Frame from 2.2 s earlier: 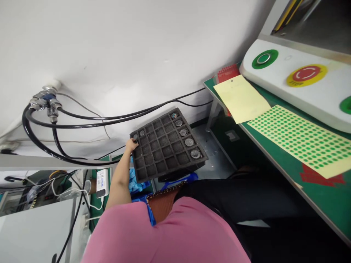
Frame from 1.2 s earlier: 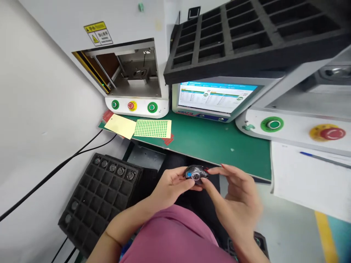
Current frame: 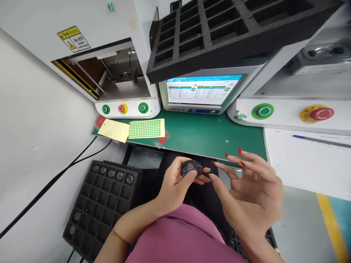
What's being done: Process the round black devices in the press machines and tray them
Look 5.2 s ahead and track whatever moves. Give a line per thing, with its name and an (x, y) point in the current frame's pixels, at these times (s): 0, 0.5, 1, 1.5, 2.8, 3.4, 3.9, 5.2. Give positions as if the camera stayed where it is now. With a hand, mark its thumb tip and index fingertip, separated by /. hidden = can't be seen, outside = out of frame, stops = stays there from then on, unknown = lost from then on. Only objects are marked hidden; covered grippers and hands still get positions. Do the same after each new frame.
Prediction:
round black smartwatch: (192, 169) (198, 173) (187, 164) (183, 163) (190, 178) (200, 183) (204, 192) (207, 192)
clear protective film with blue tab: (190, 170) (197, 174) (216, 174) (220, 152) (217, 153) stops
left hand: (200, 169)/(196, 167) (195, 169)/(206, 162) (183, 159)/(192, 154) (186, 159)/(188, 159) (193, 176)/(198, 170) (204, 203)/(204, 166) (205, 211)/(216, 176) (207, 212)/(217, 175)
right hand: (210, 176)/(243, 162) (207, 176)/(224, 168) (228, 180)/(256, 173) (223, 148)/(228, 140) (212, 184)/(225, 172) (216, 191)/(234, 175) (210, 198)/(220, 164) (210, 192)/(214, 160)

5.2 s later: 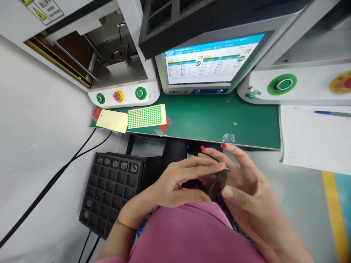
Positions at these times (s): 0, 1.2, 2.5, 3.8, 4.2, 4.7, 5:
round black smartwatch: (218, 185) (220, 181) (208, 168) (205, 161) stops
left hand: (218, 206)/(231, 165) (225, 193)/(236, 170) (187, 167)/(193, 142) (197, 156)/(213, 156) (198, 155)/(214, 155) (202, 159)/(216, 157) (205, 160)/(214, 156)
right hand: (222, 185)/(224, 146) (223, 175)/(248, 157) (219, 166)/(243, 149) (217, 169)/(253, 150) (215, 165)/(242, 144) (216, 163)/(245, 142) (208, 161)/(249, 142)

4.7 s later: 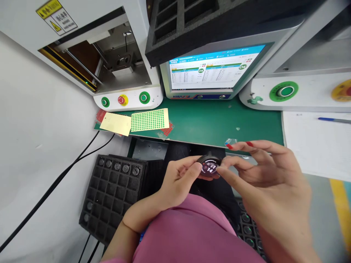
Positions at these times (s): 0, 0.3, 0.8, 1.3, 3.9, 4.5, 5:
round black smartwatch: (210, 166) (207, 165) (208, 170) (220, 178) (186, 130) stops
round black smartwatch: (89, 206) (89, 206) (89, 206) (89, 206) (122, 175) (197, 165) (188, 172)
clear protective film: hidden hidden hidden hidden (147, 166) (243, 173) (217, 138)
left hand: (207, 163)/(220, 162) (209, 164)/(218, 161) (202, 163)/(213, 166) (214, 169)/(217, 174) (136, 163)/(150, 161) (182, 162)/(193, 159) (177, 163)/(189, 158)
right hand: (220, 167)/(249, 147) (213, 165)/(252, 147) (230, 172)/(240, 144) (221, 179)/(247, 152) (195, 175)/(211, 154) (240, 162)/(268, 146) (221, 135)/(225, 127)

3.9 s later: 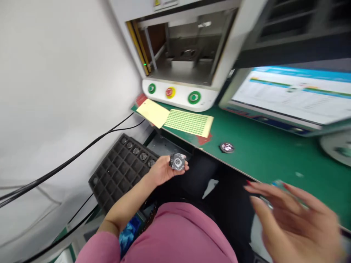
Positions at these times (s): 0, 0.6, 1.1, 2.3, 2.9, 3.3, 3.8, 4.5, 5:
round black smartwatch: (177, 161) hidden hidden hidden hidden hidden hidden (328, 222) (317, 224)
clear protective film: (177, 161) (328, 230) (272, 169) stops
left hand: (171, 154)/(181, 158) (235, 177)/(242, 179) (230, 176)/(237, 176) (273, 200)/(255, 201) (303, 250)/(324, 201) (255, 180)/(255, 165) (251, 180)/(248, 166) (287, 250)/(314, 200) (291, 256)/(323, 212)
right hand: (247, 199)/(291, 187) (328, 216)/outside (282, 169)/(292, 161) (286, 222)/(337, 213) (308, 216)/(304, 195) (318, 172)/(344, 172) (289, 165)/(297, 155) (304, 224)/(326, 194) (303, 230)/(325, 200)

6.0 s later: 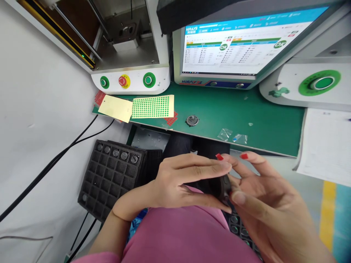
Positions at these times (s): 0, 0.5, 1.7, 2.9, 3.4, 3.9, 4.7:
round black smartwatch: (222, 187) (232, 186) (220, 181) (228, 199) (232, 195) (226, 190) (263, 152)
left hand: (233, 213)/(244, 167) (237, 218)/(237, 162) (233, 192)/(240, 188) (230, 177)/(229, 192) (222, 172)/(229, 189) (227, 168)/(234, 187) (183, 118)/(195, 123)
right hand: (230, 191)/(244, 157) (285, 189)/(278, 151) (233, 173)/(250, 158) (224, 216)/(279, 175) unknown

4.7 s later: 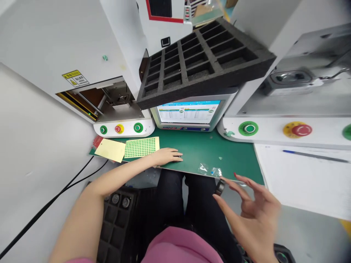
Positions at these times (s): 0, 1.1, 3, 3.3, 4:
round black smartwatch: hidden (120, 101) hidden hidden (117, 95)
round black smartwatch: (220, 188) hidden (282, 71) stops
left hand: (170, 157)/(181, 160) (123, 103)/(119, 100) unknown

